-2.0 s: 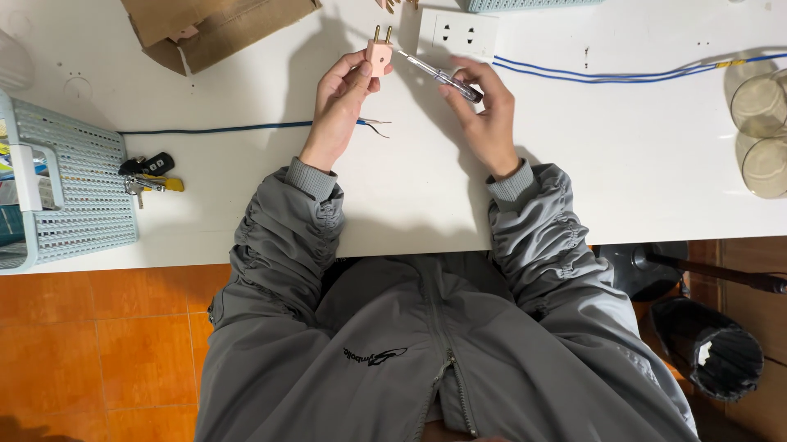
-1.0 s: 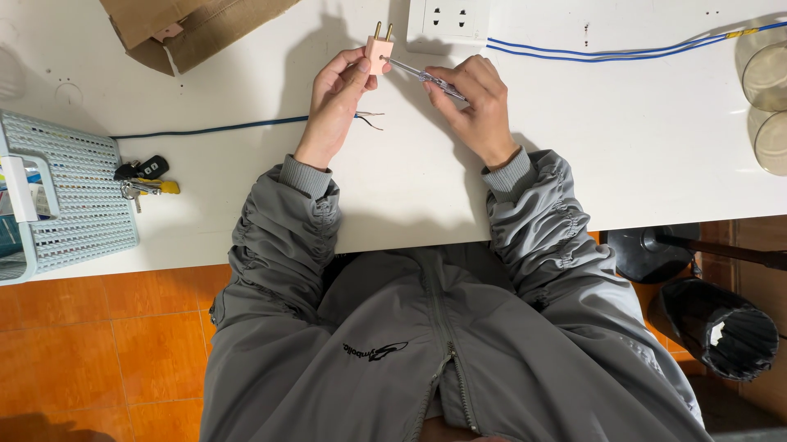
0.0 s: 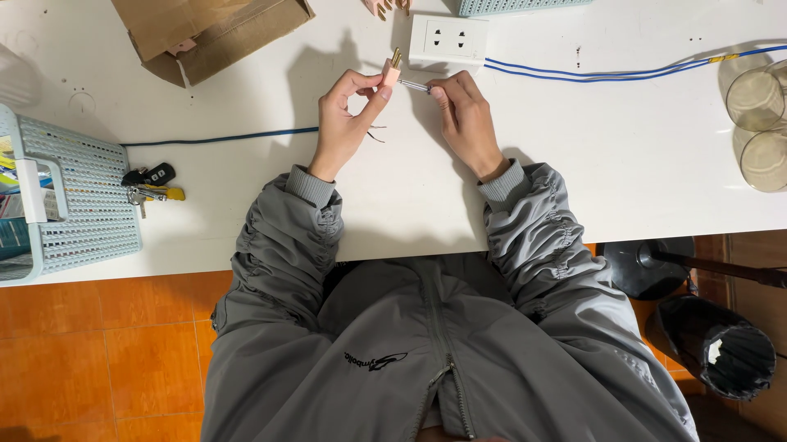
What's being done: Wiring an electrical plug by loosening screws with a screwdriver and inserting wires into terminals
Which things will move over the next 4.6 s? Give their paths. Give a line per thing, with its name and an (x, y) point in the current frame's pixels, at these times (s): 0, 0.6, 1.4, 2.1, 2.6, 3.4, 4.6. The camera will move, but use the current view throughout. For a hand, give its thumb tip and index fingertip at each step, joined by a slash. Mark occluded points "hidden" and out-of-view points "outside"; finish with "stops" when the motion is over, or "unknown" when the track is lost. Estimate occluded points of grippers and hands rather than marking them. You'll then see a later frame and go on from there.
right hand: (438, 90)/(428, 87) (432, 101)/(438, 88) (430, 99)/(435, 94) (422, 103)/(429, 97) stops

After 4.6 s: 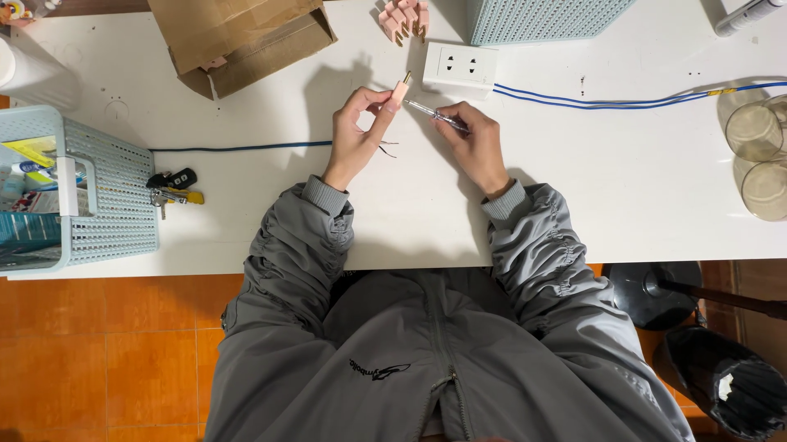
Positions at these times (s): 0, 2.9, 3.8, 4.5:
left hand: (394, 104)/(391, 99) (382, 137)/(363, 126) (410, 124)/(408, 131) (399, 119)/(397, 130)

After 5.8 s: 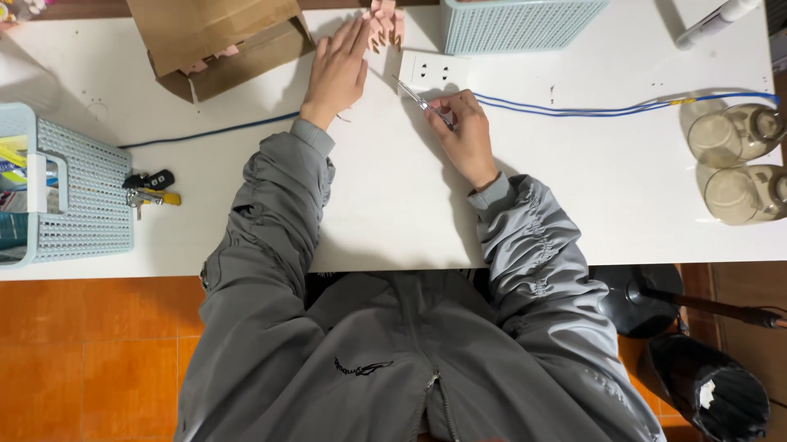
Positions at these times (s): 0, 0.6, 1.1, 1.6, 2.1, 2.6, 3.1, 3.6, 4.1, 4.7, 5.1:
pink two-pin plug: hidden (364, 80) (385, 102) (389, 131) (390, 135) (393, 140) stops
clear-handled tester screwdriver: (424, 104) (438, 77) (445, 92) (427, 105) (412, 118) (399, 125) (393, 114) (395, 121) (391, 119) (395, 119) (392, 125)
left hand: (365, 59)/(368, 18) (366, 87)/(361, 79) (373, 104)/(382, 88) (386, 143)/(394, 116) (398, 143)/(392, 129) (398, 148)/(395, 134) (399, 152)/(388, 136) stops
right hand: (429, 113)/(431, 108) (444, 93)/(446, 86) (455, 92)/(457, 75) (429, 105)/(429, 100) (419, 120)/(418, 91) (394, 135)/(395, 107) (385, 122)/(387, 97) (387, 124)/(384, 102) (390, 125)/(383, 103) (392, 126)/(387, 102) (388, 128)/(382, 107)

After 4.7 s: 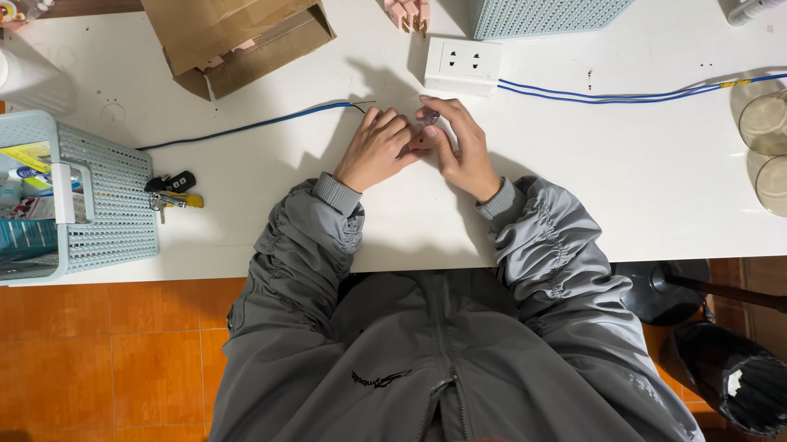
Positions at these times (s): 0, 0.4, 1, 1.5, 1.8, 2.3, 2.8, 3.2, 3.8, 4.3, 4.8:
pink two-pin plug: (419, 140) (417, 142) (418, 143) (419, 142) (417, 142) (420, 141) (417, 133) (401, 113) (388, 104) (403, 130) (396, 132)
clear-handled tester screwdriver: (429, 120) (426, 126) (431, 121) (428, 127) (426, 127) (430, 119) (477, 98) (464, 142) (447, 153) (454, 132) (450, 152)
left hand: (423, 153)/(412, 139) (424, 152)/(414, 139) (422, 152)/(412, 140) (423, 151)/(413, 139) (425, 152)/(414, 139) (423, 151)/(416, 138) (413, 132)/(418, 130) (390, 98)/(402, 94) (372, 90)/(384, 87) (397, 112)/(403, 106) (404, 131)/(404, 121)
right hand: (426, 127)/(421, 102) (422, 130)/(416, 108) (426, 127)/(419, 102) (419, 132)/(414, 109) (417, 133)/(415, 108) (425, 127)/(419, 103) (466, 103)/(472, 69) (432, 137)/(431, 135) (412, 152)/(404, 145) (416, 142)/(421, 107) (416, 165)/(419, 143)

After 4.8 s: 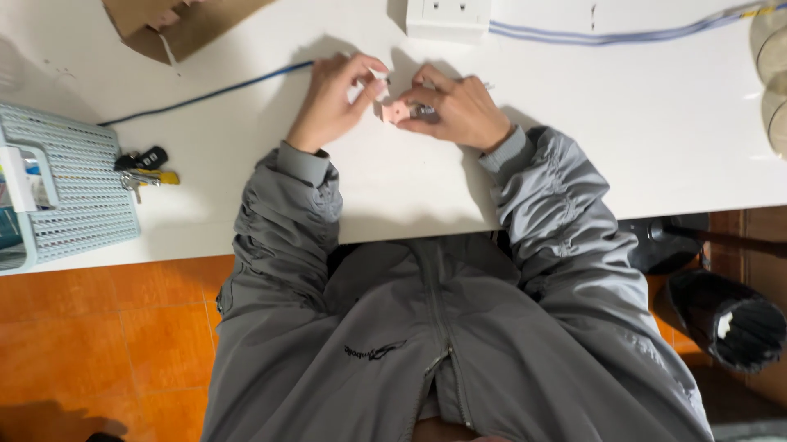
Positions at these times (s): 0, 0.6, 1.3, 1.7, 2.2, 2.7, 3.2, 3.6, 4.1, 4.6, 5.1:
pink two-pin plug: (375, 88) (396, 108) (397, 107) (398, 107) (397, 109) (394, 108) (389, 105) (392, 107) (390, 107) (400, 110) (400, 110)
clear-handled tester screwdriver: (437, 108) (447, 57) (446, 60) (428, 71) (423, 79) (409, 88) (407, 93) (408, 89) (408, 90) (435, 69) (435, 43)
pink plug cover: (395, 112) (419, 75) stops
left hand: (383, 87)/(383, 74) (406, 117)/(397, 103) (406, 109)/(397, 104) (410, 109)/(394, 103) (408, 109)/(392, 106) (405, 111)/(388, 107) (402, 110)/(391, 105) (402, 110)/(386, 106) (403, 112)/(389, 103) (400, 106)/(385, 91) (369, 84)/(362, 65)
right hand: (399, 124)/(402, 100) (435, 72)/(444, 54) (452, 59)/(436, 64) (426, 69)/(430, 62) (418, 77)/(422, 65) (409, 94)/(407, 62) (404, 98)/(400, 75) (410, 94)/(403, 70) (403, 98)/(402, 70) (435, 67)/(448, 37) (449, 50)/(448, 40)

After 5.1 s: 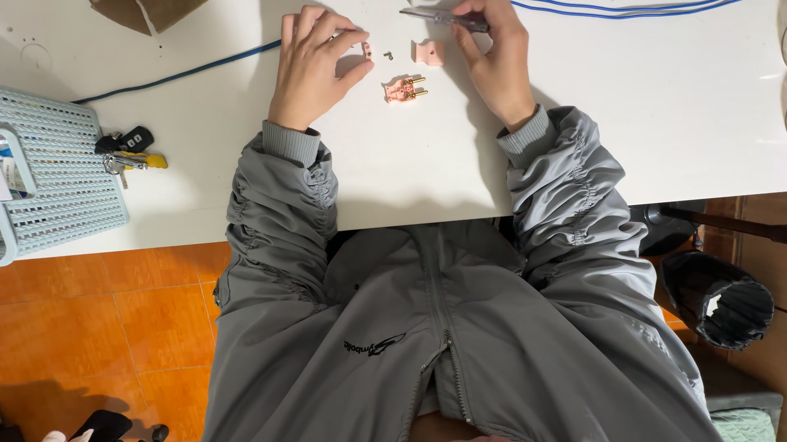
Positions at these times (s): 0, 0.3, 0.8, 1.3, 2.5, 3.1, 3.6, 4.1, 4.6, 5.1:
dark blue cable with stripped ends: (209, 65) (213, 66) (227, 78) (247, 96) (239, 99) (247, 94) (249, 95) (252, 95) stops
left hand: (371, 62)/(363, 41) (331, 36)/(322, 26) (340, 43)/(336, 53) (403, 93)/(395, 89) (400, 77)/(399, 78) (387, 66)/(387, 83) (393, 71)/(382, 88) (392, 78)/(383, 91) (394, 77)/(386, 90) (394, 81)/(389, 92)
right hand: (459, 25)/(458, 14) (456, 32)/(446, 21) (428, 55)/(437, 33) (421, 81)/(421, 70) (415, 80)/(414, 69) (418, 70)/(415, 61) (415, 73)/(415, 64) (412, 84)/(412, 74) stops

